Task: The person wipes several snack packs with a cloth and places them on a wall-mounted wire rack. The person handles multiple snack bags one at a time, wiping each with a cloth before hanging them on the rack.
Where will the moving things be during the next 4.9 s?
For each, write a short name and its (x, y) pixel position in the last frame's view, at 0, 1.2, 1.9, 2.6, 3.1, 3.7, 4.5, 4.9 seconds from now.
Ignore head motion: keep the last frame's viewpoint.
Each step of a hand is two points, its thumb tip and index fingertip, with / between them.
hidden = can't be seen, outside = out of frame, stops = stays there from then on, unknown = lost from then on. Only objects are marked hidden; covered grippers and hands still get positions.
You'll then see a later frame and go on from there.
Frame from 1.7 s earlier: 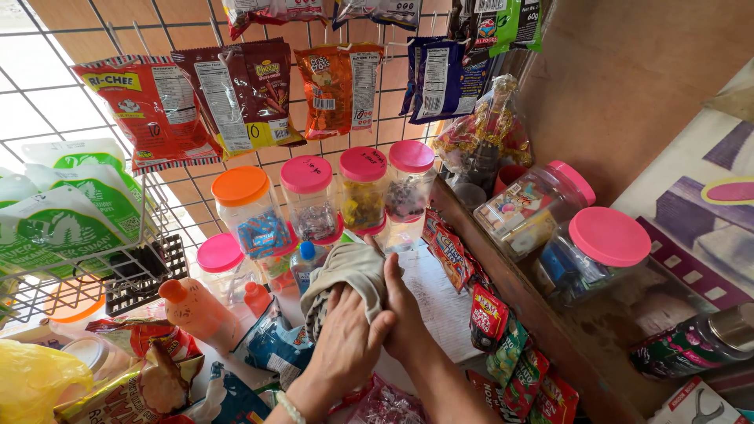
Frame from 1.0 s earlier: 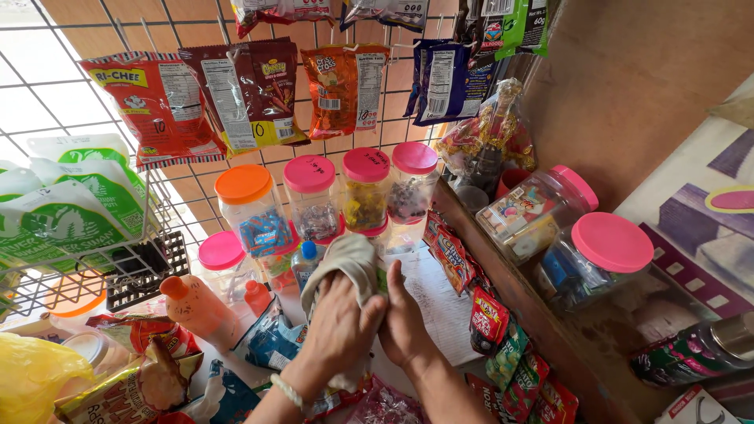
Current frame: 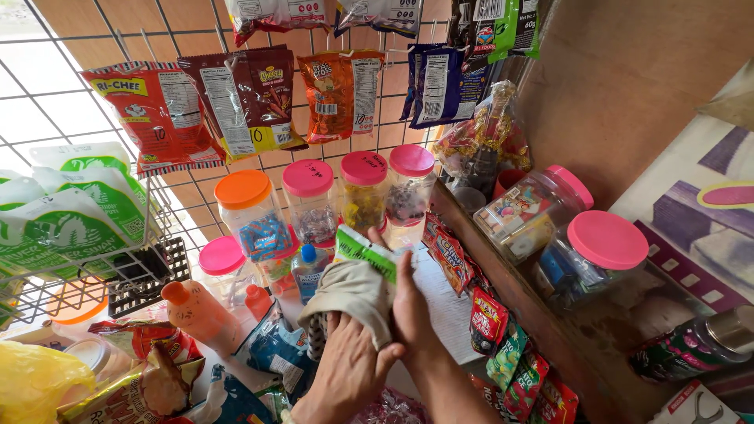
beige cloth with checkered patch: (348, 299) (338, 284) (309, 276) (343, 298) (337, 288) (334, 375) hidden hidden
white snack pack with green top: (364, 264) hidden (355, 332) (375, 267) (373, 281) (371, 300) (332, 164) (229, 61)
left hand: (401, 347)/(378, 296) (384, 320)/(370, 285) (330, 278)/(323, 256) (381, 346)/(379, 313) (376, 323)/(367, 287) (314, 302)/(328, 312) (290, 166)/(259, 102) outside
right hand: (412, 251)/(369, 232) (391, 279)/(343, 277) (397, 275)/(351, 266) (369, 281)/(344, 284) (383, 286)/(342, 289) (430, 258)/(388, 249) (391, 89)/(353, 111) outside

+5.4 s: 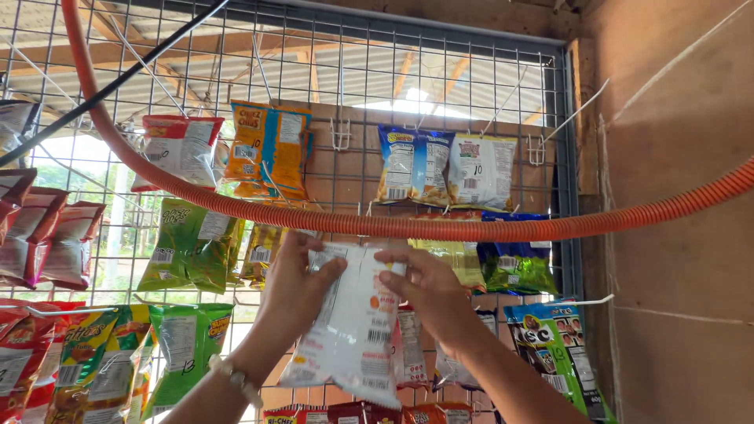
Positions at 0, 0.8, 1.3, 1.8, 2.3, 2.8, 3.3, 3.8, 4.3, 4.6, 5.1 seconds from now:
white snack pack with green top: (350, 320) (374, 257) (368, 248) (368, 250) (367, 264) (362, 266) (357, 259) (360, 258) (360, 258) hidden hidden
left hand: (338, 264)/(319, 248) (360, 224)/(360, 214) (360, 211)/(350, 199) (343, 221)/(347, 206) (354, 234)/(355, 232) (354, 261)/(352, 224) (349, 275)/(350, 242) (315, 296)/(321, 272) outside/(300, 413) outside outside
right hand: (383, 279)/(378, 261) (391, 221)/(389, 208) (383, 216)/(385, 199) (391, 218)/(386, 204) (377, 231)/(382, 223) (359, 274)/(365, 232) (350, 281)/(356, 235) (320, 329)/(324, 248) outside/(304, 386) outside outside

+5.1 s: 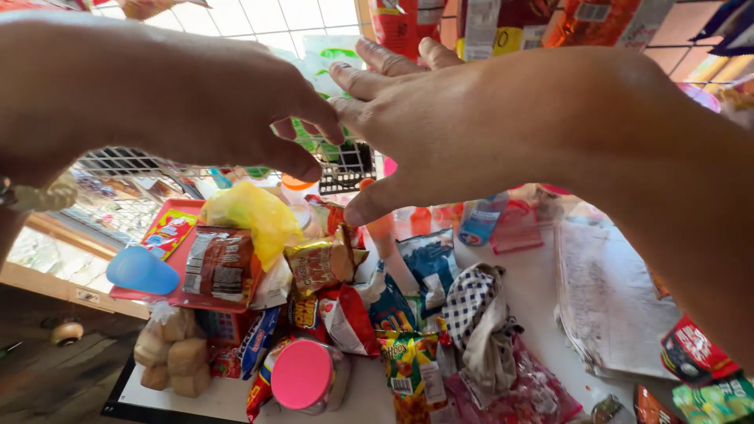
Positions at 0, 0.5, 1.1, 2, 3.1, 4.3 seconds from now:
left hand: (312, 175)/(334, 135) (397, 222)/(417, 195) (403, 287)/(407, 271) (144, 317)/(148, 310) (130, 288)/(124, 274) (85, 231)/(83, 222)
right hand: (357, 216)/(348, 102) (404, 258)/(392, 168) (392, 328)/(399, 254) (145, 359)/(141, 301) (152, 304)/(127, 267) (105, 242)/(86, 212)

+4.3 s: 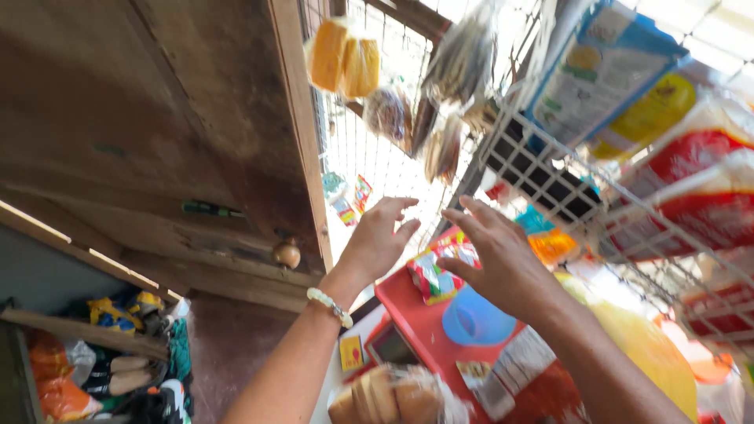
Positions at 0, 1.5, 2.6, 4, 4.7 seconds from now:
left hand: (418, 222)/(415, 202) (402, 168)/(391, 142) (401, 228)/(398, 206) (288, 218)/(272, 154) (309, 225)/(301, 155)
right hand: (439, 265)/(446, 211) (396, 207)/(405, 143) (402, 263)/(405, 205) (288, 262)/(284, 165) (306, 260)/(307, 161)

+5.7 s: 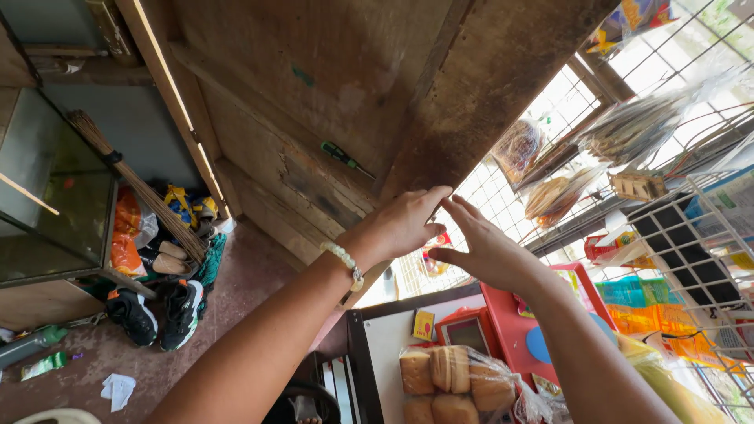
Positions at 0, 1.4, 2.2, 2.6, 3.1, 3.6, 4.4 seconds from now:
clear bag of yellow cake slices: (527, 90) (527, 90) (527, 90) (527, 90) (514, 74) (505, 53) (485, 63)
small metal-framed wire hatch: (551, 121) (551, 121) (551, 121) (551, 121) (550, 98) (543, 98) (530, 97)
left hand: (441, 226)/(445, 187) (521, 193)/(530, 159) (579, 121)/(570, 105) (550, 124)/(528, 115) (530, 107)/(529, 109) (500, 95)/(498, 85) (502, 91)/(494, 96)
right hand: (431, 254)/(443, 195) (526, 179)/(540, 136) (572, 126)/(595, 90) (566, 127)/(582, 110) (592, 130)/(592, 131) (599, 128)/(594, 135) (606, 125)/(600, 132)

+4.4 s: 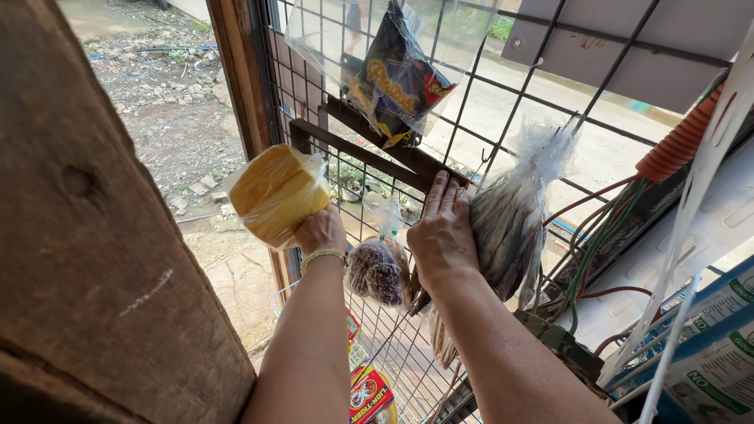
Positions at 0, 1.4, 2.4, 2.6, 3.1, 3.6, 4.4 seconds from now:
clear bag of yellow cake slices: (279, 196) (296, 227) (299, 235) (299, 235) (283, 221) (276, 211) (305, 248)
small clear bag of dark dried food: (378, 270) hidden (413, 308) (401, 302) (360, 286) stops
small metal-framed wire hatch: (359, 212) (342, 223) (340, 230) stops
left hand: (327, 212)/(324, 219) (371, 241)/(371, 239) (415, 261)/(397, 253) (407, 253)/(389, 242) (326, 265)/(311, 240) (309, 258)/(294, 236) (396, 298)/(390, 269)
right hand: (457, 234)/(454, 249) (446, 241)/(448, 230) (443, 241)/(445, 236) (447, 240)/(451, 239) (445, 240)/(446, 243) (452, 239)/(452, 240) (427, 290)/(427, 238)

